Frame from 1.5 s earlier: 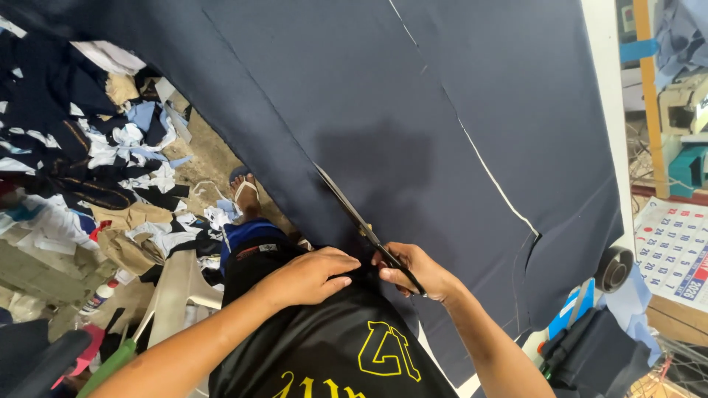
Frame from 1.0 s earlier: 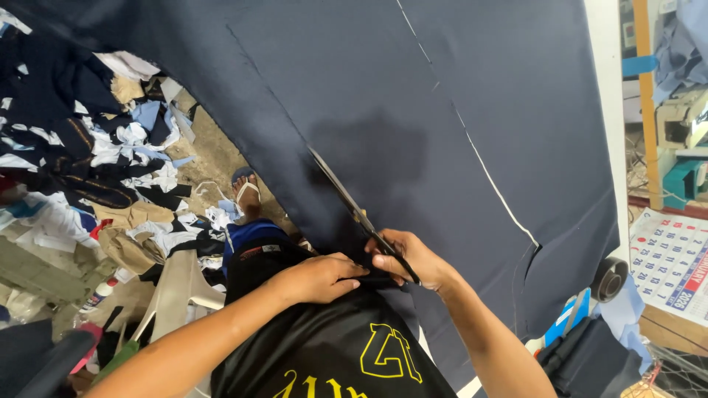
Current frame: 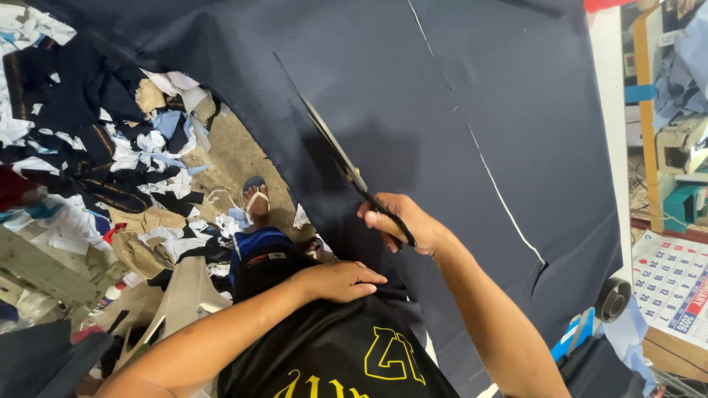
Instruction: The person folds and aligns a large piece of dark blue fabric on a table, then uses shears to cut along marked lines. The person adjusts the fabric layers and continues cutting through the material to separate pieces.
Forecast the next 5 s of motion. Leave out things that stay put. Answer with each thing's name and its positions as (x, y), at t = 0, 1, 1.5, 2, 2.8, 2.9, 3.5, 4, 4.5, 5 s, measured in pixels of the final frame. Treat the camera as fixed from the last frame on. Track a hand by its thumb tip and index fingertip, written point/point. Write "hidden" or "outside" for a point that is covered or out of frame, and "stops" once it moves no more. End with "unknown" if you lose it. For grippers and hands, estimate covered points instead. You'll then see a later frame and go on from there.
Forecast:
black-handled tailor's shears: (353, 176) (341, 163) (419, 307) (406, 311) (524, 272) (488, 267) (259, 257) (176, 248) (170, 192) (182, 231)
large dark blue fabric sheet: (426, 144) (426, 144) (426, 144) (426, 144) (426, 144) outside outside outside outside outside
long dark blue fabric offcut strip: hidden hidden (330, 216) (393, 254) (431, 167) stops
left hand: (373, 289)/(385, 281) (372, 285)/(385, 278) (373, 277)/(372, 269) (401, 270)/(398, 267) (295, 100)/(314, 82) (240, 53)/(253, 35) (167, 65)/(198, 47) (138, 21)/(189, 17) (147, 26)/(204, 11) (159, 39)/(180, 27)
right hand: (360, 213)/(362, 219) (352, 204)/(358, 214) (399, 335)/(409, 318) (400, 335)/(406, 327) (484, 279)/(491, 280) (452, 277)/(461, 276) (214, 292)/(247, 283) (127, 262)/(160, 268) (122, 211)/(156, 211) (126, 253)/(152, 254)

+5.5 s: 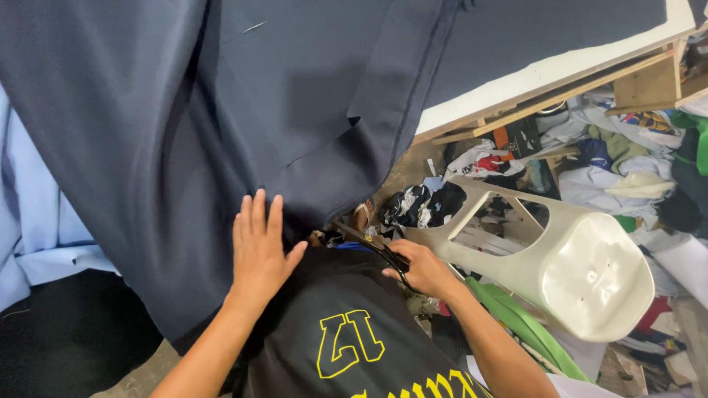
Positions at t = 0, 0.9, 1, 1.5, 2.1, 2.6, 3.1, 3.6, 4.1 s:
black-handled tailor's shears: (377, 247) (376, 272) (377, 268) (379, 262) (375, 267) (378, 266) (382, 275) (355, 262) (356, 267)
large dark blue fabric sheet: (210, 116) (210, 124) (210, 126) (208, 127) (208, 138) (209, 139) (209, 141) (209, 154) (211, 162)
left hand: (301, 244)/(278, 198) (281, 219)/(291, 206) (283, 219)/(290, 204) (288, 222)/(292, 205) (298, 222)/(299, 214) (300, 241)/(317, 253) (305, 235)/(308, 231) (312, 234)/(315, 242) (315, 235)/(319, 239)
right hand: (385, 271)/(386, 253) (401, 311)/(388, 299) (397, 309)/(389, 294) (392, 304)/(381, 279) (394, 309)/(383, 288) (395, 308)/(383, 288) (401, 317)/(386, 300) (369, 306)/(359, 287) (368, 311)/(361, 293)

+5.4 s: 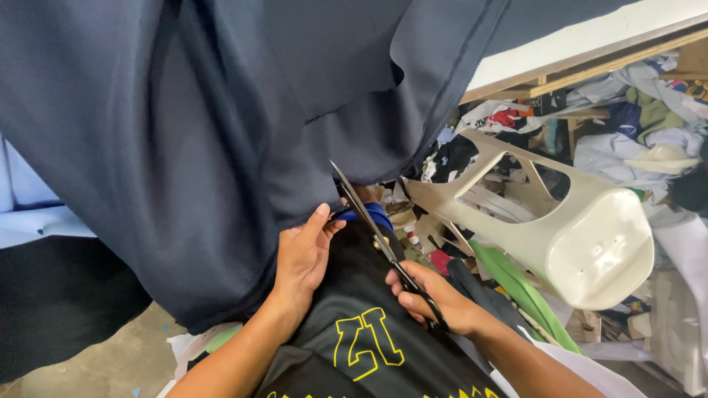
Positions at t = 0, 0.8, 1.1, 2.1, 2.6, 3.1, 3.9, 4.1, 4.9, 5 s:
black-handled tailor's shears: (382, 242) (367, 233) (358, 214) (356, 206) (341, 182) (327, 153) (306, 106) (295, 89) (272, 49) (274, 46)
large dark blue fabric sheet: (199, 99) (196, 89) (196, 94) (187, 91) (177, 82) (166, 74) (163, 43) (160, 42) (159, 32) (159, 29)
left hand: (326, 207)/(332, 207) (324, 209)/(324, 218) (334, 208)/(333, 219) (322, 206)/(322, 216) (323, 203)/(322, 217) (320, 199)/(321, 216) (317, 200)/(317, 216) (318, 200)/(318, 217) (317, 204)/(318, 223) (324, 214)/(331, 226)
right hand: (399, 297)/(389, 287) (384, 290)/(376, 276) (371, 272)/(362, 256) (363, 259)/(358, 243) (344, 230)/(345, 223) (328, 198)/(333, 198) (307, 148)/(318, 167) (295, 131)/(305, 146) (268, 87)/(285, 116) (272, 88)/(285, 112)

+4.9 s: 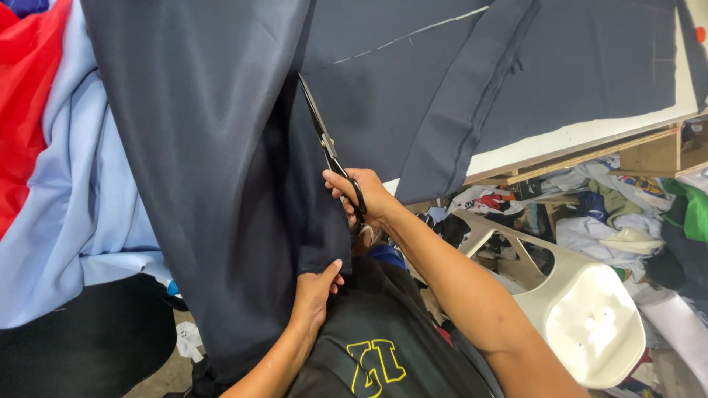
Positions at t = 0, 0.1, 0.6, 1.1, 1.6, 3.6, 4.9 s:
black-handled tailor's shears: (327, 145) (328, 143) (431, 104) (404, 48) (409, 59) (671, 153) outside
large dark blue fabric sheet: (227, 127) (228, 125) (254, 50) stops
long dark blue fabric offcut strip: (465, 105) (465, 105) (465, 105) (465, 105) (465, 105) hidden outside
dark blue trouser panel: (525, 83) (525, 83) (541, 47) (543, 17) (554, 23) (570, 39) (570, 39)
left hand: (339, 263)/(340, 280) (346, 272)/(351, 283) (376, 126)/(359, 96) (380, 140)/(364, 112) (375, 139)/(359, 106) unknown
right hand: (323, 169)/(329, 190) (325, 170)/(329, 187) (452, 145)/(451, 135) (445, 59)/(439, 52) (454, 74)/(445, 66) (663, 168)/(656, 170) outside

